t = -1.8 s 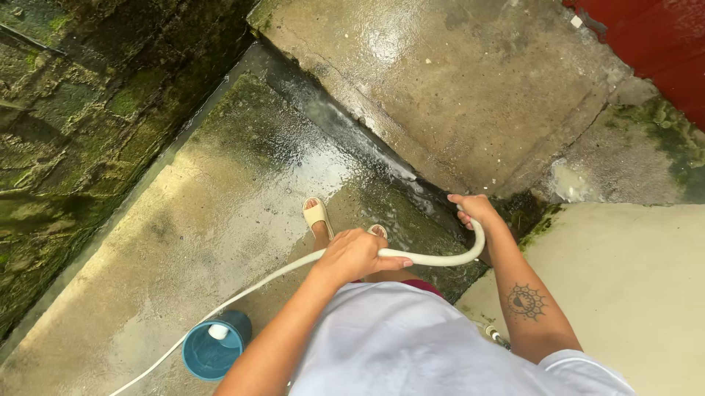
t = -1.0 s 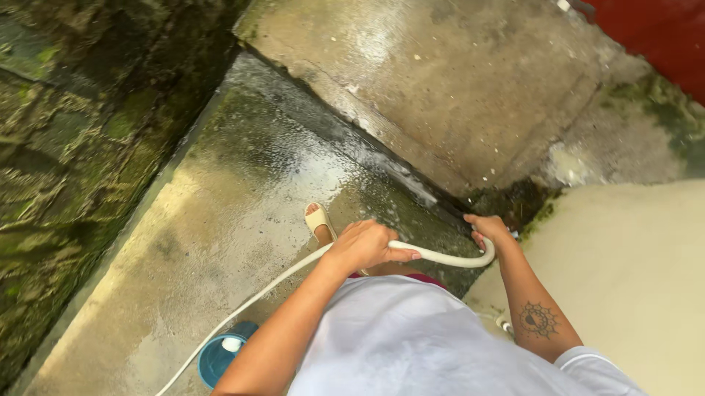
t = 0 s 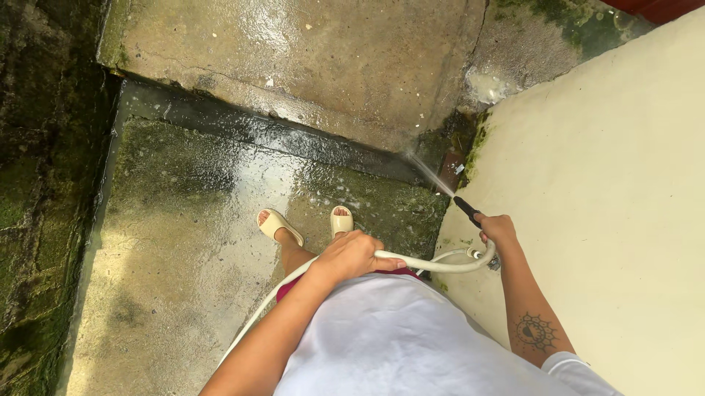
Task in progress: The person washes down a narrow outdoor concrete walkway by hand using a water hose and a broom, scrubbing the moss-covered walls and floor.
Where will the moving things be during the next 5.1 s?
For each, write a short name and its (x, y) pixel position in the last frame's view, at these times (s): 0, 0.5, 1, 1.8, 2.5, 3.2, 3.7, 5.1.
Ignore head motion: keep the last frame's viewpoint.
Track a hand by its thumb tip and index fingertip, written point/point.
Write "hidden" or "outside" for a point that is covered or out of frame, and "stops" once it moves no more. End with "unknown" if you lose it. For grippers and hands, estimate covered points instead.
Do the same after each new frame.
white hose with black spray nozzle: (434, 266) (436, 265) (437, 254) (361, 206) (232, 151) (165, 34) (79, 5) outside
left hand: (402, 267)/(374, 262) (405, 269)/(377, 267) (404, 262)/(378, 262) (320, 234)/(305, 241) (142, 179)/(139, 197) (77, 45)/(90, 90) outside/(45, 66) outside
right hand: (476, 214)/(481, 230) (475, 218)/(484, 232) (460, 197)/(472, 208) (353, 141)/(367, 148) (236, 91)/(253, 94) outside outside outside

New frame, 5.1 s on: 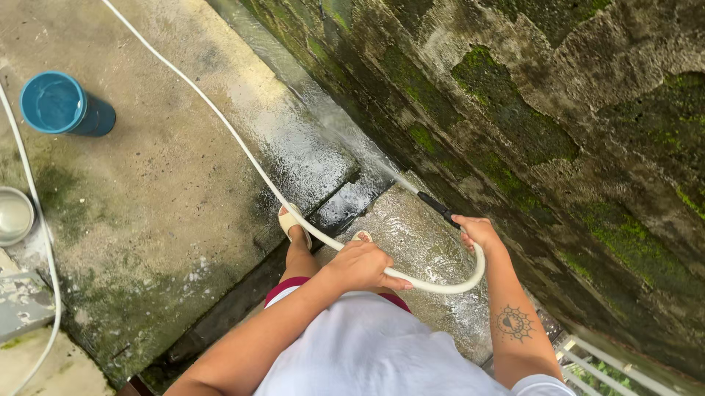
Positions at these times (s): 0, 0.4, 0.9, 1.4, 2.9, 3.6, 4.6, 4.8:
white hose with black spray nozzle: (434, 288) (428, 276) (404, 257) (339, 209) (222, 46) (159, 7) outside outside
left hand: (407, 291)/(379, 278) (397, 283)/(368, 272) (367, 268)/(341, 261) (284, 216)/(266, 215) (135, 15)/(132, 40) outside outside outside
right hand: (455, 219)/(455, 221) (445, 206)/(446, 209) (418, 186)/(420, 190) (357, 135)/(362, 138) outside/(255, 1) outside outside outside

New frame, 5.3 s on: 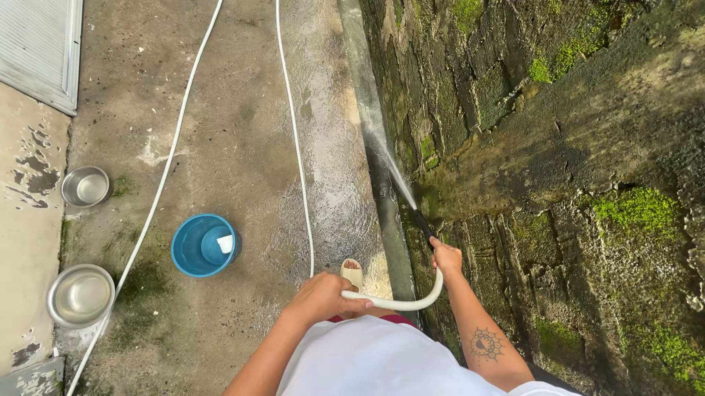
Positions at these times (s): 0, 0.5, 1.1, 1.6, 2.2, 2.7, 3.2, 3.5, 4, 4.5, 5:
white hose with black spray nozzle: (397, 306) (391, 293) (380, 287) (367, 270) (366, 260) (373, 270) (375, 322) (395, 389) outside outside outside
left hand: (372, 310)/(354, 301) (366, 291)/(348, 283) (355, 284)/(338, 281) (335, 274)/(317, 275) (334, 265)/(312, 268) (340, 267)/(319, 267) (355, 319)/(332, 306) (377, 394)/(354, 373) outside outside outside
right hand: (432, 240)/(429, 247) (429, 229)/(427, 233) (422, 216)/(421, 219) (411, 188)/(410, 191) (414, 181)/(414, 186) (424, 223)/(420, 236) (423, 270)/(418, 275) (434, 341)/(428, 347) outside outside outside

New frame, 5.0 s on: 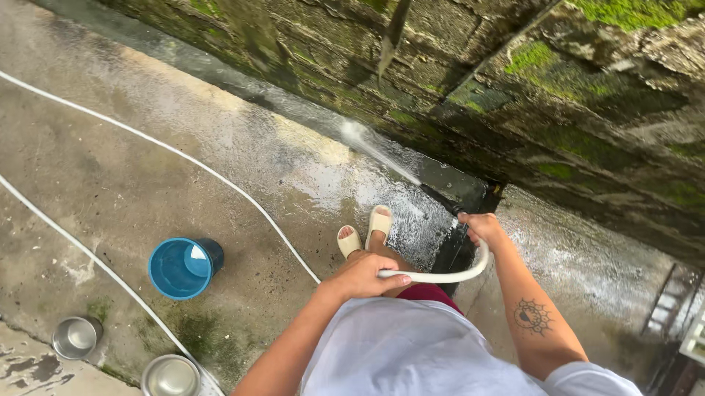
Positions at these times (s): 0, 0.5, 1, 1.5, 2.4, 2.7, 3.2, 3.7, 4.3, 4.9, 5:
white hose with black spray nozzle: (434, 277) (481, 295) (556, 295) (505, 251) (316, 157) (261, 113) (167, 70) (43, 41) outside outside outside
left hand: (407, 282)/(391, 284) (428, 286)/(407, 287) (538, 296)/(504, 296) (494, 269)/(479, 266) (260, 176)/(262, 204) (185, 117)/(198, 150) (50, 63)/(80, 93) outside outside outside outside
right hand: (463, 218)/(465, 226) (549, 268)/(553, 281) (589, 260)/(586, 267) (512, 199)/(512, 207) (330, 100)/(338, 110) (281, 63)/(289, 72) (202, 24)/(213, 34) outside/(109, 3) outside outside outside

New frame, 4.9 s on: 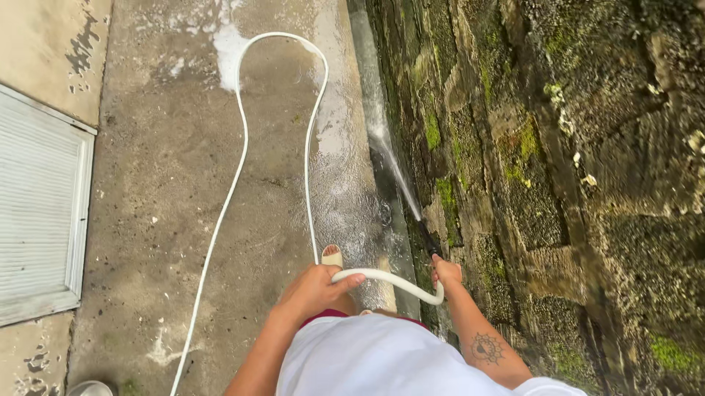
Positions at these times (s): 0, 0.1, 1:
white hose with black spray nozzle: (390, 278) (384, 267) (383, 201)
left hand: (361, 280)/(344, 289) (354, 260)/(335, 273) (351, 173)/(334, 192)
right hand: (433, 254)/(430, 266) (428, 247)/(424, 258) (424, 175)/(421, 186)

